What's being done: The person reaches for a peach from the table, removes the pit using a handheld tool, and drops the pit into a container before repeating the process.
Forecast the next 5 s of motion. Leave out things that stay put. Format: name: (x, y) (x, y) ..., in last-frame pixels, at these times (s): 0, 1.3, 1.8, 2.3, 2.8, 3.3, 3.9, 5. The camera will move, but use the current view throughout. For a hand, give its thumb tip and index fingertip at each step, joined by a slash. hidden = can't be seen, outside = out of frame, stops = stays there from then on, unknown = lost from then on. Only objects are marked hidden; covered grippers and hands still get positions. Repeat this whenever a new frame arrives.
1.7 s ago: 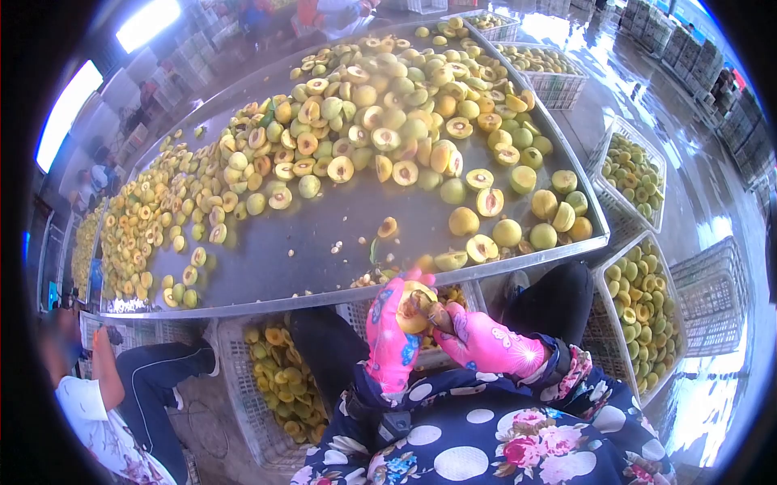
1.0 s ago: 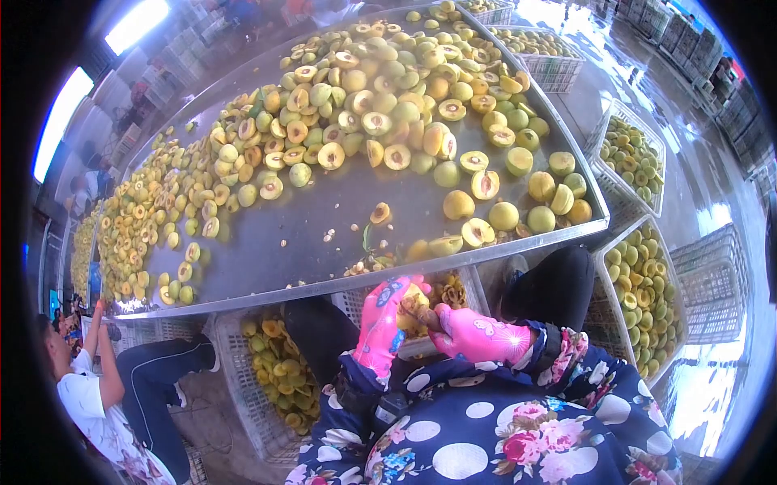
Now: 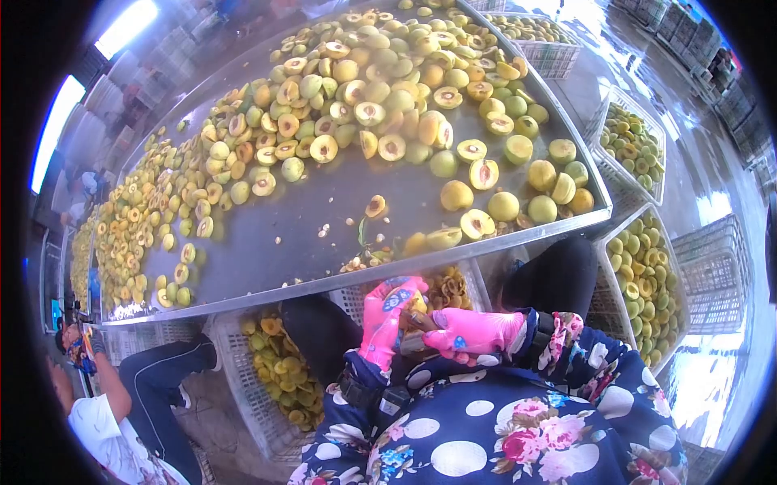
wooden-handled pitting tool: (420, 320) (475, 305) (499, 237) (488, 235) (491, 233) (486, 239) (471, 246) (440, 302)
yellow-green peach half: (444, 238) (449, 229) (451, 229) (456, 228) (464, 216) (458, 249) (426, 265) (425, 292)
left hand: (409, 285)/(415, 279) (457, 237)/(441, 222) (449, 225)/(443, 224) (446, 225)/(439, 223) (471, 231)/(461, 211) (433, 228)/(443, 228) (406, 250)/(423, 236) (408, 262)/(419, 254)
right hand: (426, 342)/(433, 347) (477, 322)/(484, 320) (494, 252)/(487, 254) (480, 246)/(473, 245) (489, 246)/(478, 232) (480, 253)/(465, 245) (464, 266)/(454, 256) (442, 326)/(439, 307)

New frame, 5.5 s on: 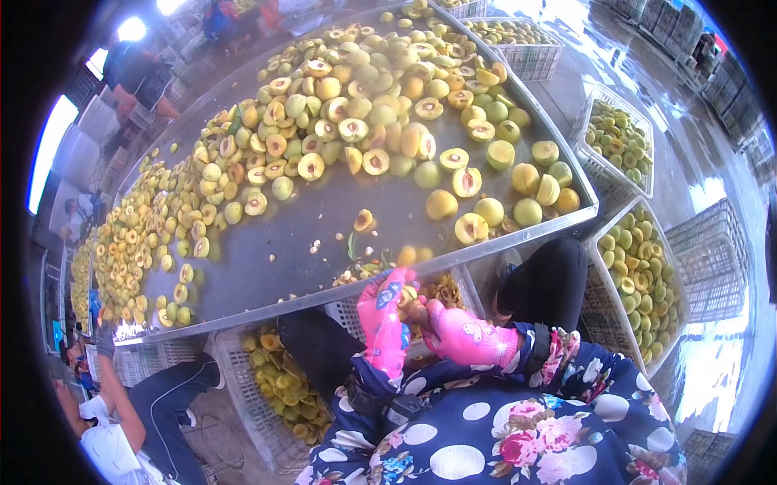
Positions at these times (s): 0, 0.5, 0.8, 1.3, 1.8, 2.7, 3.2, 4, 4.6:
wooden-handled pitting tool: (416, 313) (407, 314) (415, 319) (409, 326) (400, 321) (468, 303) (462, 283) (429, 301) (426, 310)
yellow-green peach half: (407, 301) (400, 299) (405, 309) (402, 309) (390, 298) hidden hidden hidden hidden
golden peach half: (442, 205) (442, 205) (442, 205) (442, 205) (442, 205) (450, 203) (406, 252) (412, 288) (416, 289)
left hand: (397, 274)/(401, 272) (389, 275)/(393, 273) (400, 285)/(407, 282) (392, 292)/(399, 286) (370, 280)/(375, 271) (456, 203)/(461, 183) (381, 225)/(412, 218) (389, 264)/(408, 254) (402, 266)/(410, 264)
right hand: (428, 335)/(424, 306) (417, 336)/(409, 322) (423, 340)/(425, 342) (416, 343)/(437, 354) (405, 341)/(410, 352) (468, 319)/(472, 324) (461, 302)/(456, 303) (432, 328)/(430, 325) (430, 330)/(433, 331)

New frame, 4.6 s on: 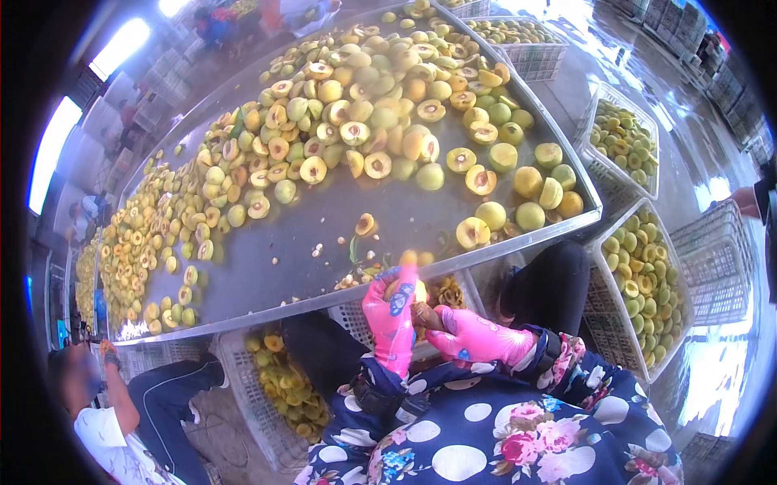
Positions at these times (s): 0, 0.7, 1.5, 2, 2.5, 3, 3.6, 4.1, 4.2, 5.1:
wooden-handled pitting tool: (425, 316) (420, 334) (454, 315) (448, 289) (413, 312) (410, 315) (414, 323) (410, 324) (406, 322) (485, 313)
golden peach half: (416, 295) (353, 315) hidden hidden hidden hidden hidden hidden hidden hidden
green-skinned peach half: (430, 177) (430, 177) (429, 167) (398, 244) (388, 296) (393, 303) (403, 305) (406, 301) (404, 300) hidden
left hand: (402, 272)/(410, 270) (347, 295)/(353, 287) (453, 176)/(430, 167) (379, 246)/(401, 216) (364, 297)/(389, 268) (369, 285)/(397, 275) (380, 287)/(399, 279) (377, 288)/(404, 278) (372, 286)/(400, 276) (493, 177)/(474, 169)
right hand: (429, 336)/(432, 337) (430, 356)/(430, 366) (458, 330)/(467, 330) (455, 312)/(445, 323) (417, 336)/(413, 333) (412, 339)/(411, 329) (423, 343)/(420, 327) (418, 340)/(435, 360) (421, 341)/(426, 359) (484, 328)/(482, 333)

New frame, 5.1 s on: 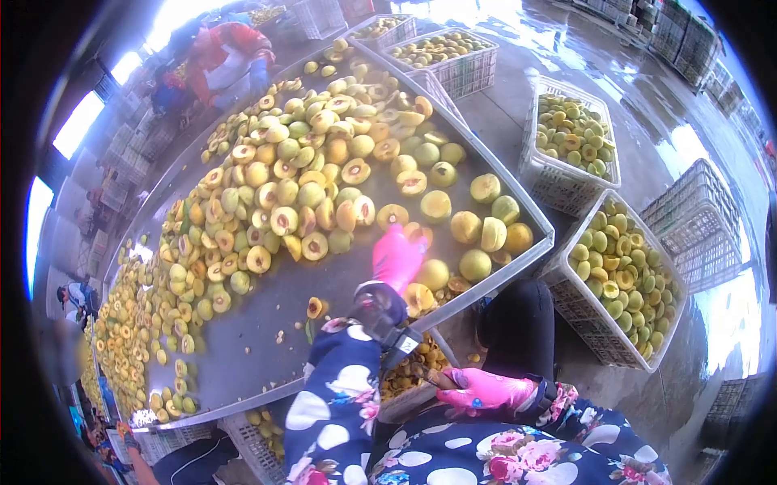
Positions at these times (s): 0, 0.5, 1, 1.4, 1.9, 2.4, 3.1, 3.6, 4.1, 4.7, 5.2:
wooden-handled pitting tool: (439, 380) (450, 308) (399, 336) (403, 377) (391, 380) (392, 379) (384, 392) (379, 397) (398, 406) (450, 382) (395, 383)
yellow peach half with red centre: (418, 235) (390, 314) (385, 357) (359, 362) (368, 370) (375, 369) (377, 373) (377, 373) hidden hidden hidden
yellow peach half: (419, 299) (419, 299) (419, 299) (419, 299) (419, 299) (419, 299) (419, 299) (419, 299) (419, 299) (419, 294) (369, 361)
left hand: (424, 236)/(405, 230) (400, 320)/(393, 294) (382, 353)/(383, 337) (328, 353)/(346, 337) (336, 359)/(356, 341) (344, 360)/(362, 344) (357, 358)/(371, 352) (352, 360)/(370, 352) (251, 404)/(236, 396) (426, 296)/(416, 283) (351, 356)/(361, 338)
right hand: (439, 396)/(442, 397) (433, 328)/(431, 310) (394, 359)/(402, 346) (399, 398)/(403, 372) (395, 405)/(394, 391) (390, 400)/(381, 383) (390, 406)/(407, 415) (391, 407)/(396, 425) (403, 420)/(416, 414) (451, 397)/(453, 397) (400, 403)/(399, 394)

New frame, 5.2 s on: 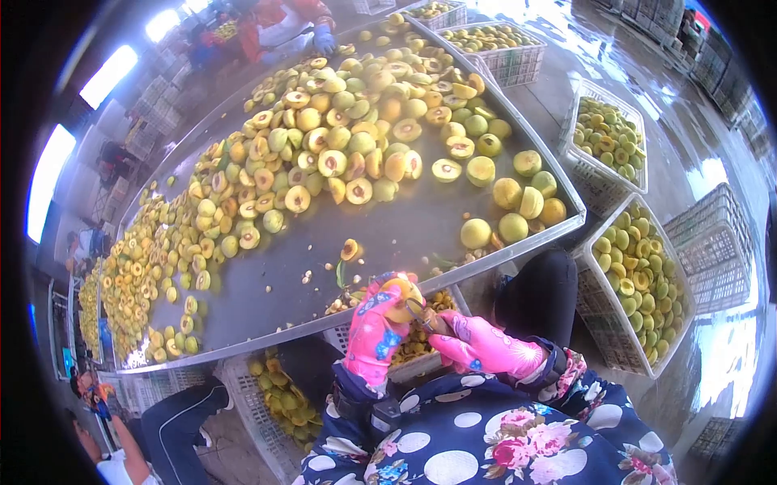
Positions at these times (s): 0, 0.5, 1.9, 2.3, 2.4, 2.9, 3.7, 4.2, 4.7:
wooden-handled pitting tool: (430, 320) (417, 328) (405, 330) (409, 306) (407, 305) (400, 369) (408, 339) stops
yellow peach half: (404, 299) (388, 318) (390, 317) (393, 321) (396, 319) (384, 326) (390, 329) (396, 329) (397, 330)
left hand: (389, 290)/(400, 274) (358, 299)/(387, 285) (369, 301)/(378, 294) (378, 306)/(388, 299) (380, 305)/(387, 297) (362, 301)/(375, 297) (364, 310)/(384, 302) (386, 308)/(390, 305) (387, 309)/(391, 306)
right hand: (434, 340)/(430, 335) (421, 355)/(424, 342) (411, 347)/(413, 324) (403, 327)/(411, 313) (403, 327)/(408, 313) (398, 393)/(396, 378) (412, 362)/(417, 347) stops

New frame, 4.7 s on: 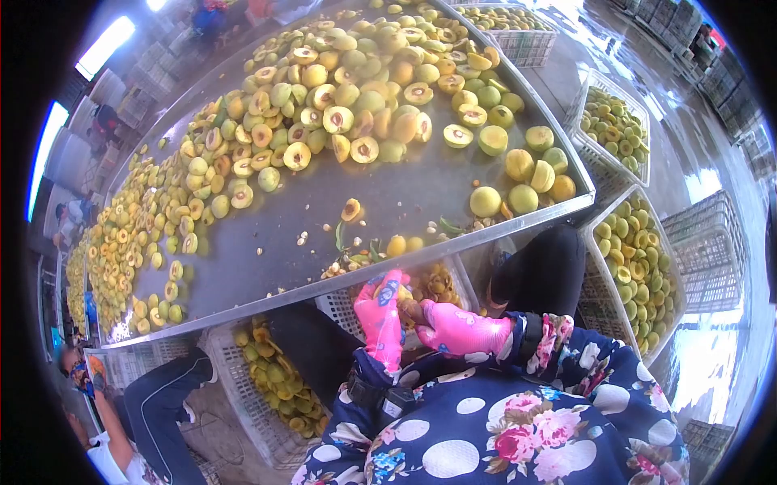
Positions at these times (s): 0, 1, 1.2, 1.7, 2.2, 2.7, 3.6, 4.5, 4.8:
wooden-handled pitting tool: (412, 310) (410, 318) (408, 318) (413, 314) (457, 299) (488, 277) (434, 289) (422, 308) (427, 326)
yellow peach half: (402, 297) (406, 304) (403, 299) (309, 321) hidden hidden hidden hidden hidden
yellow-green peach half: (484, 201) (484, 201) (484, 201) (484, 201) (484, 201) (437, 213) (410, 285) (417, 287) (271, 323)
left hand: (393, 274)/(396, 271) (401, 285)/(407, 285) (393, 279)/(401, 278) (277, 308)/(298, 294) (453, 201)/(451, 174) (421, 188)/(452, 194) (390, 251)/(425, 256) (395, 263)/(415, 259) (246, 303)/(254, 296)
right hand: (419, 328)/(420, 320) (418, 338)/(435, 346) (413, 335)/(434, 345) (417, 332)/(425, 334) (459, 316)/(466, 323) (489, 298)/(480, 298) (441, 313)/(448, 301) (436, 329)/(434, 346) (431, 337)/(441, 329)

